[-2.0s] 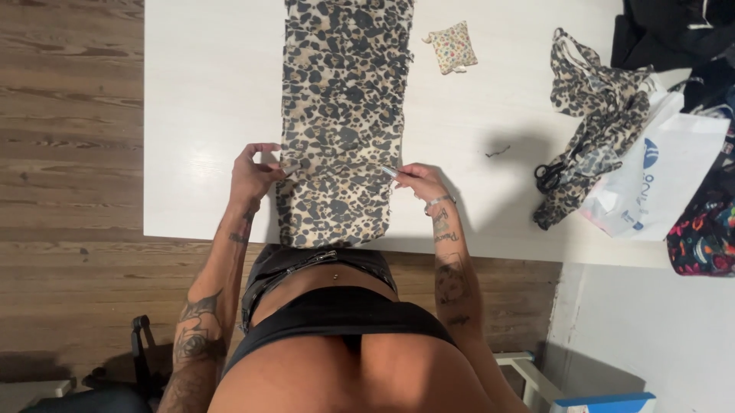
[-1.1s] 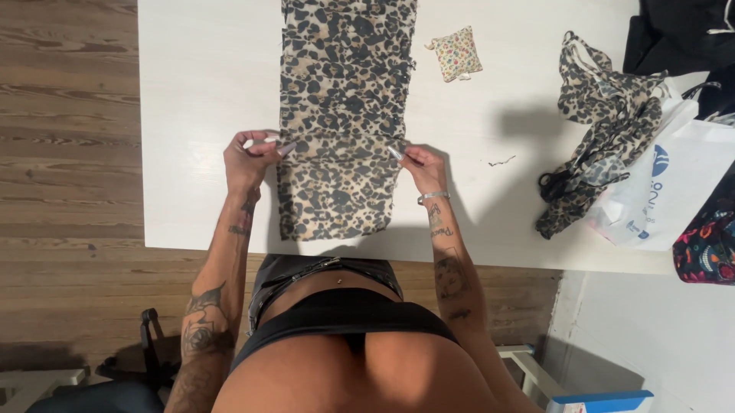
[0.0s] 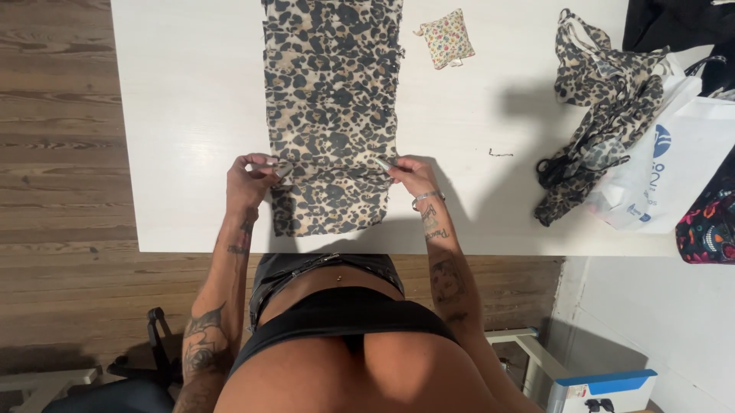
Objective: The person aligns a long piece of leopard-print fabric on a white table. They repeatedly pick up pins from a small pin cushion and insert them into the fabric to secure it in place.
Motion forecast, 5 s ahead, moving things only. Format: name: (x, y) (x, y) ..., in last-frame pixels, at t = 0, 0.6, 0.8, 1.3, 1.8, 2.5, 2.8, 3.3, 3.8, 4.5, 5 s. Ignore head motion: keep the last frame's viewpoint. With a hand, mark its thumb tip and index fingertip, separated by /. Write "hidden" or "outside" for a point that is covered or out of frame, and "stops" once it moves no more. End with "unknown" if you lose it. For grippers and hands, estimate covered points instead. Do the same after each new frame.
long leopard-print fabric strip: (331, 108) (332, 110) (330, 107) (333, 111) (333, 115) (330, 125) (331, 119) (328, 122) (329, 118) (329, 107) (328, 104)
left hand: (282, 175)/(267, 158) (273, 157)/(258, 140) (280, 163)/(263, 144) (260, 162)/(250, 144) (274, 136)/(287, 108) (276, 168)/(248, 159) (277, 165)/(265, 163) (272, 169)/(256, 155) (270, 165)/(257, 149) (271, 130)/(255, 116) (271, 149)/(256, 132)
right hand: (390, 169)/(393, 163) (389, 154)/(395, 147) (390, 165)/(395, 159) (387, 176)/(399, 170) (360, 262)/(349, 249) (391, 172)/(409, 158) (383, 159)/(392, 151) (384, 169)/(390, 161) (392, 163)/(398, 157) (389, 140)/(391, 134) (388, 152)/(390, 142)

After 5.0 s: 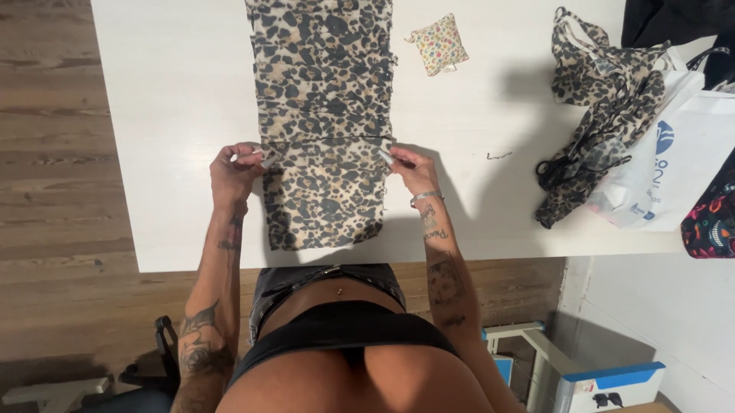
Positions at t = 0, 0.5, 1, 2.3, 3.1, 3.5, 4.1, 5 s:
left hand: (268, 164)/(252, 148) (272, 184)/(258, 167) (262, 167)/(248, 154) (266, 146)/(250, 138) (336, 204)/(342, 174) (365, 173)/(367, 143) (366, 165)/(375, 139) (368, 168)/(372, 139)
right hand: (386, 160)/(388, 150) (386, 174)/(390, 166) (388, 161)/(391, 154) (387, 143)/(392, 145) (387, 144)/(403, 152) (391, 147)/(405, 154) (379, 169)/(382, 139) (466, 38)/(469, 34)

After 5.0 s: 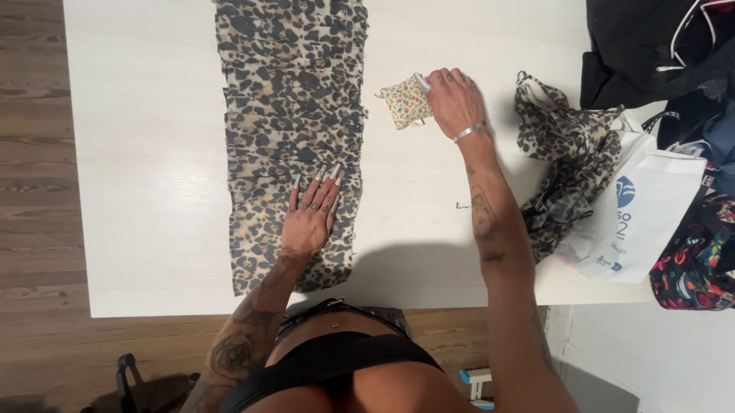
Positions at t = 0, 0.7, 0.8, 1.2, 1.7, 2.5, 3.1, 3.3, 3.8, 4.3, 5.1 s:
thin sewing pin: hidden hidden hidden hidden (403, 101) (363, 172) (359, 176) (358, 175) (353, 178) (351, 175) (342, 175)
right hand: (430, 90)/(433, 87) (398, 103)/(413, 92) (401, 106)/(418, 101) (404, 104)/(416, 105) (407, 103)/(408, 101) (363, 186)/(363, 190) (359, 187)/(361, 193) (360, 185)/(361, 190) (352, 184)/(355, 183) (359, 179)/(362, 188) (346, 179)/(348, 183)

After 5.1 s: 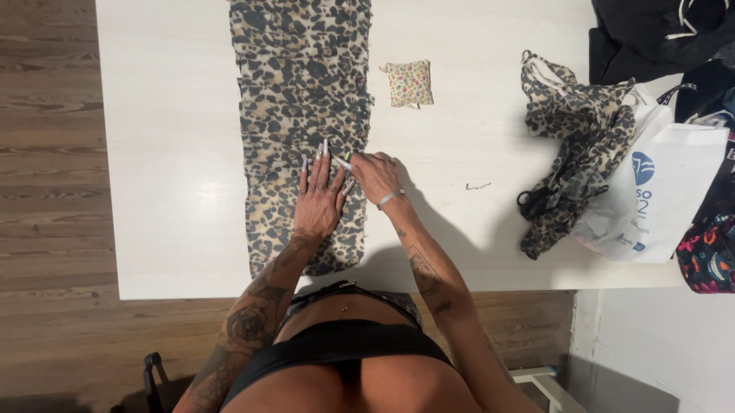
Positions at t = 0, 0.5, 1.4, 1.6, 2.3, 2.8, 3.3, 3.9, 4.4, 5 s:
left hand: (347, 189)/(345, 164) (346, 188)/(346, 161) (342, 189)/(343, 162) (334, 185)/(341, 159) (337, 127)/(342, 95) (347, 134)/(350, 106) (346, 134)/(350, 106) (354, 134)/(357, 105) stops
right hand: (352, 163)/(355, 168) (351, 184)/(364, 151) (337, 189)/(363, 145) (337, 192)/(362, 147) (350, 185)/(373, 139) (357, 127)/(370, 95) (354, 131)/(368, 100) stops

